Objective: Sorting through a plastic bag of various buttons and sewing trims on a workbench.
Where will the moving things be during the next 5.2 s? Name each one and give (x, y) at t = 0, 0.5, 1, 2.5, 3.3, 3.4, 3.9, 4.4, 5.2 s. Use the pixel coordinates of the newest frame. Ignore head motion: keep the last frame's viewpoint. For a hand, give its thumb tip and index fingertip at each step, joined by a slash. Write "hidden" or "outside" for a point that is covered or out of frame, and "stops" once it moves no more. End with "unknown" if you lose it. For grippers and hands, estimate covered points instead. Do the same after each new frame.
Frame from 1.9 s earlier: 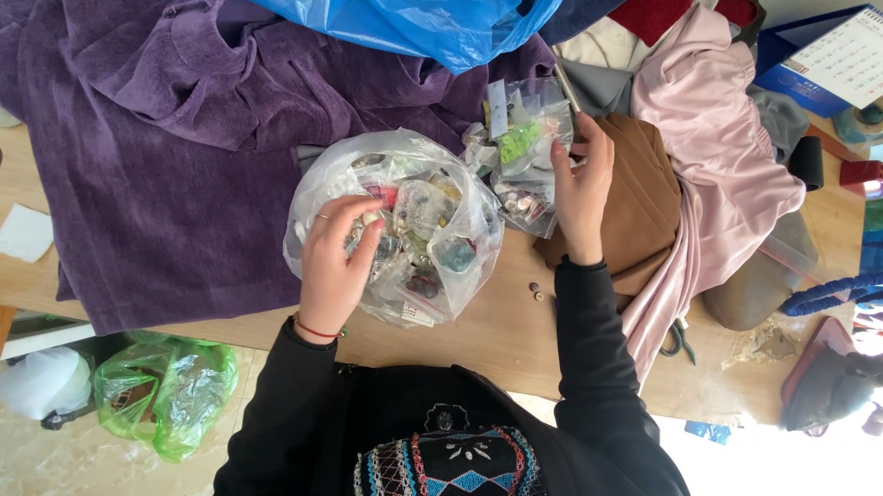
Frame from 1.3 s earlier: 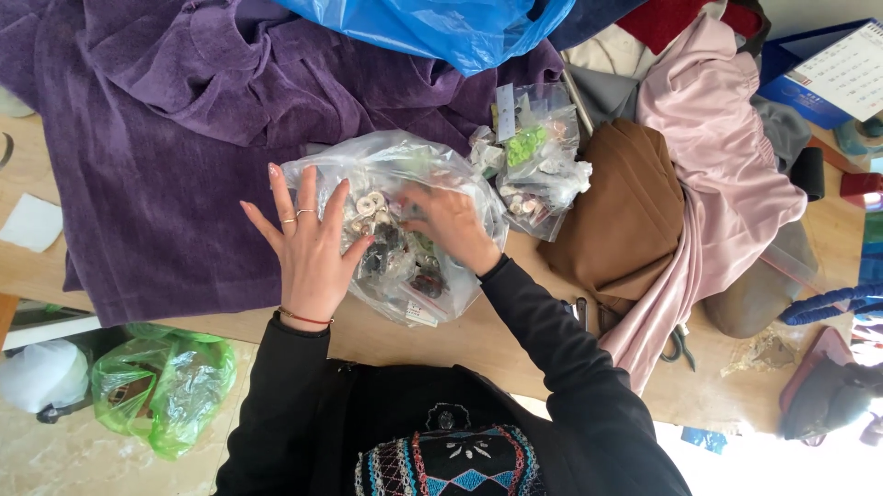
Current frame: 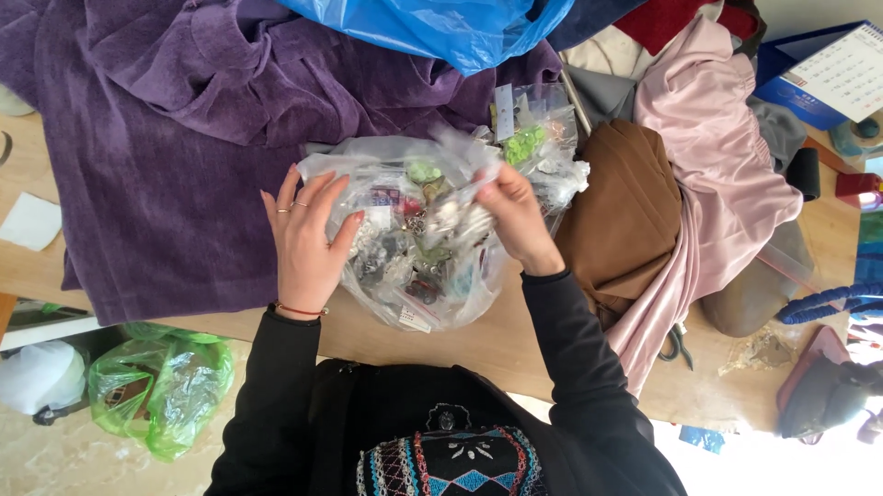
zip bag of white and metal buttons: (455, 200) (545, 158) (573, 119) (534, 111) stops
small packet of dark buttons: (375, 258) (375, 258) (375, 258) (375, 258) (390, 250) (417, 230) (508, 165) (528, 135) (528, 135)
left hand: (361, 211)/(347, 180) (371, 221)/(363, 189) (368, 221)/(363, 193) (329, 241)/(326, 183) (320, 232)/(325, 186) (325, 231)/(332, 195) (360, 253)/(351, 244) (351, 224)/(343, 219) (339, 248)/(349, 198)
right hand: (472, 185)/(474, 185) (556, 139)/(553, 150) (623, 83)/(611, 62) (414, 238)/(413, 209) (398, 261)/(395, 241) (427, 236)/(427, 229) (526, 154)/(483, 149) (532, 150)/(572, 107) (492, 174)/(496, 153)

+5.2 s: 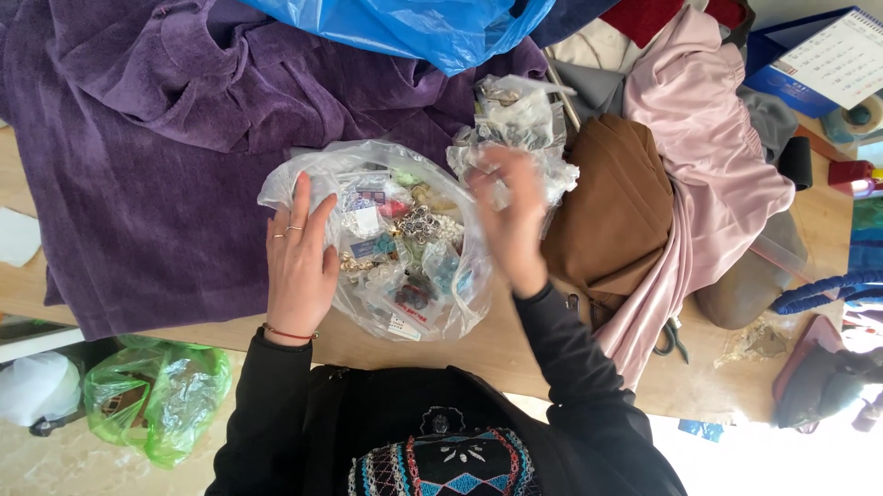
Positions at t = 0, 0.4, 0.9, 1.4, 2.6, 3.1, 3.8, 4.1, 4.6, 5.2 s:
zip bag with blue card and white label: (364, 220) (353, 229) (428, 260) (474, 187) (445, 137) stops
packet of silver and red buttons: hidden hidden (359, 223) (359, 223) (363, 241) (496, 147) (482, 171) stops
packet of green buttons: hidden hidden hidden hidden hidden hidden (417, 257) (419, 253) (425, 246) (474, 209)
packet of teal buttons: (448, 273) (448, 273) (448, 273) (448, 273) (448, 273) (448, 273) (448, 273) (461, 268) (478, 262) (494, 256)
small zip bag with few buttons: hidden hidden hidden hidden hidden hidden hidden hidden (460, 240) (528, 202)
left hand: (326, 253)/(333, 202) (310, 255)/(321, 191) (313, 250)/(322, 198) (361, 244)/(357, 224) (335, 216)/(346, 244) (347, 245)/(329, 218) (398, 291)/(412, 277) (391, 324)/(397, 268) (389, 268)/(367, 235) (386, 282)/(388, 236)
right hand: (477, 174)/(481, 153) (355, 247)/(367, 168) (440, 261)/(437, 250) (487, 201)/(486, 198) (451, 208)/(467, 157) (518, 136)/(544, 108) (481, 283)/(453, 239) (436, 338)/(403, 252) (434, 251)/(429, 241) (504, 205)/(503, 195)

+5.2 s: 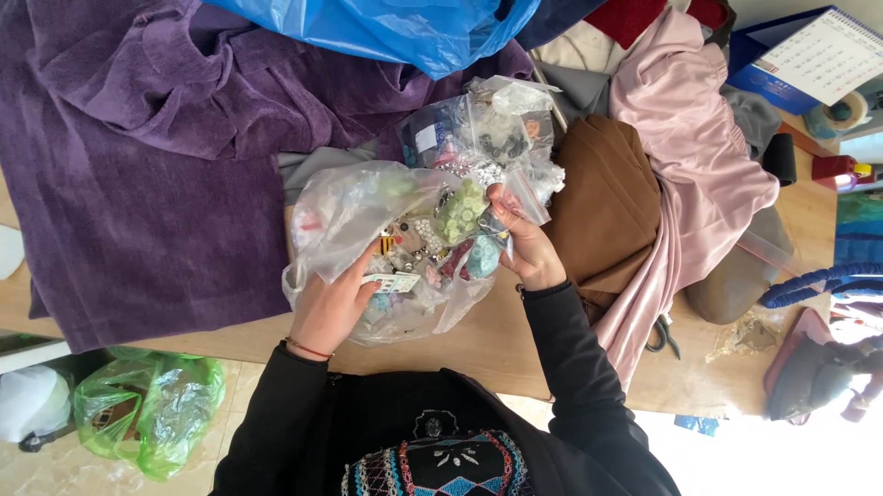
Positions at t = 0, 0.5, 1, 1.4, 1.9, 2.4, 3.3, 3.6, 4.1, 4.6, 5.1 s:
packet of green buttons: (462, 209) (545, 111) (440, 100) stops
packet of teal buttons: (483, 256) (547, 171) (510, 157) stops
small zip bag with few buttons: (516, 201) (595, 135) (576, 122) (557, 125) stops
white and blue snap fastener card: (389, 282) (380, 262) (388, 261) (390, 245) (413, 246) (495, 116) (449, 121) stops
packet of light blue and pink buttons: hidden hidden hidden hidden hidden (385, 293) (385, 293) (399, 276) (439, 230) (422, 269) (399, 323)
left hand: (376, 285)/(377, 239) (364, 270)/(366, 231) (372, 265)/(374, 229) (383, 250)/(390, 238) (402, 250)/(390, 219) (354, 255)/(355, 243) (349, 335)/(338, 257) (357, 341)/(355, 264) (368, 339)/(367, 266) (374, 296)/(375, 240) (346, 253)/(343, 219)
right hand: (493, 204)/(491, 195) (579, 127)/(583, 99) (569, 120)/(598, 93) (534, 157)/(559, 122) (413, 240)/(420, 237) (523, 113)/(555, 81) (455, 229)/(455, 246) (447, 287)/(419, 246) (460, 232)/(475, 236) (458, 269)/(448, 253) (454, 278)/(463, 230)

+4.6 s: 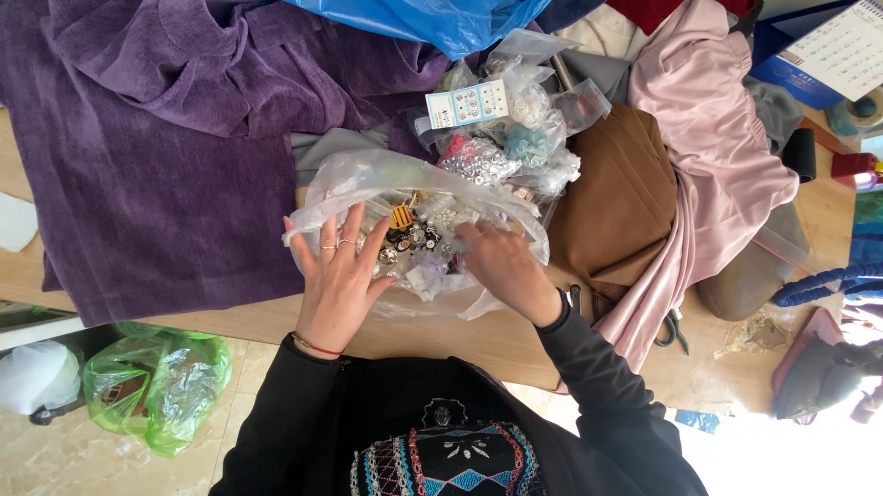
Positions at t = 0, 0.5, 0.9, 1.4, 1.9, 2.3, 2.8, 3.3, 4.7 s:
large translucent plastic bag: (411, 234) (418, 238) (411, 245) (421, 245) (419, 251) (422, 246) (428, 247) (411, 246) (388, 246)
packet of light blue and pink buttons: (430, 264) (399, 318) stops
packet of dark red buttons: hidden (469, 252) (455, 254) (430, 259) (430, 259) (430, 259) (430, 259) (420, 270) hidden
left hand: (384, 281)/(387, 224) (357, 236)/(356, 201) (355, 226)/(343, 187) (357, 226)/(354, 192) (354, 225)/(354, 192) (352, 221)/(354, 179) (359, 210)/(361, 170) (318, 211)/(320, 176) (283, 210)/(290, 177)
right hand: (469, 256)/(459, 239) (465, 265)/(475, 217) (378, 331)/(358, 283) (492, 264)/(494, 236) (409, 289)/(397, 269) (467, 205)/(474, 201) (432, 249)/(441, 248) (408, 258)/(410, 252) (334, 272)/(319, 259)

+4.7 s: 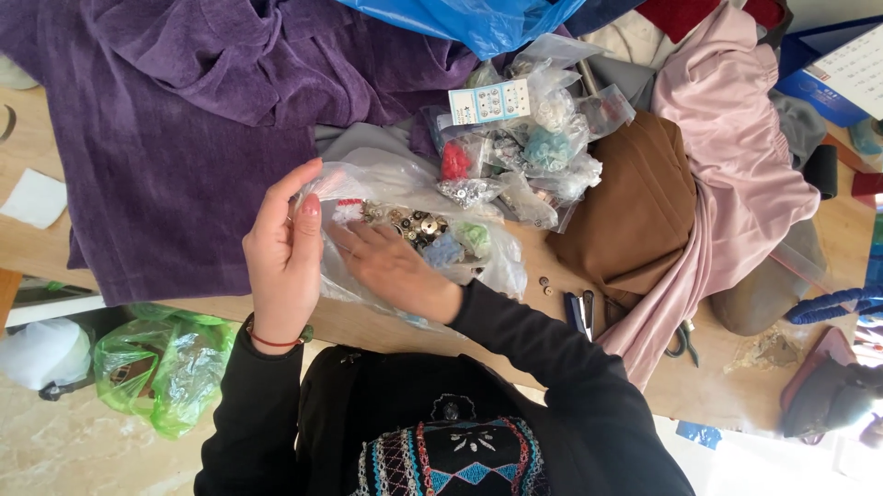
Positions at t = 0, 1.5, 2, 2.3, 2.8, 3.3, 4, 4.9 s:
large translucent plastic bag: (411, 241) (427, 249) (427, 265) (419, 274) (425, 276) (434, 274) (426, 281) (427, 278)
packet of light blue and pink buttons: (427, 310) (427, 310) (427, 316) (427, 318) (406, 313) (406, 313) (406, 313) hidden
left hand: (311, 200)/(319, 168) (344, 263)/(315, 266) (331, 276)/(346, 244) (334, 306)/(325, 241) (364, 324)/(344, 249) (393, 327)/(379, 251) (374, 307)/(350, 220) (377, 298)/(359, 213)
right hand: (352, 265)/(338, 251) (448, 261)/(474, 251) (432, 336)/(397, 299) (448, 309)/(420, 293) (402, 245)/(403, 200) (454, 309)/(471, 239) (473, 258)/(487, 254) (387, 301)/(390, 269)

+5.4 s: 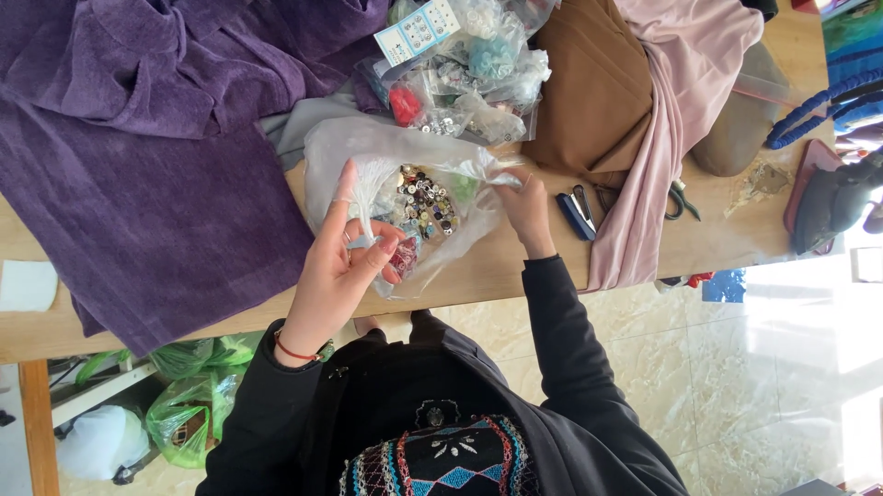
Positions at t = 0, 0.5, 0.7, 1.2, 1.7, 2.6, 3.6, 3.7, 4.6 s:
left hand: (392, 242)/(347, 168) (366, 236)/(318, 164) (356, 236)/(306, 164) (373, 241)/(327, 168) (380, 247)/(337, 176) (379, 251)/(332, 180) (374, 258)/(324, 188) (373, 256)/(325, 188) (439, 235)/(422, 220)
right hand: (491, 181)/(496, 169) (499, 163)/(492, 159) (508, 177)/(505, 167) (501, 176)/(499, 182) (472, 182)/(486, 181) (457, 173)/(467, 149) (467, 190)/(466, 166) (463, 186)/(467, 159) (458, 183)/(461, 169)

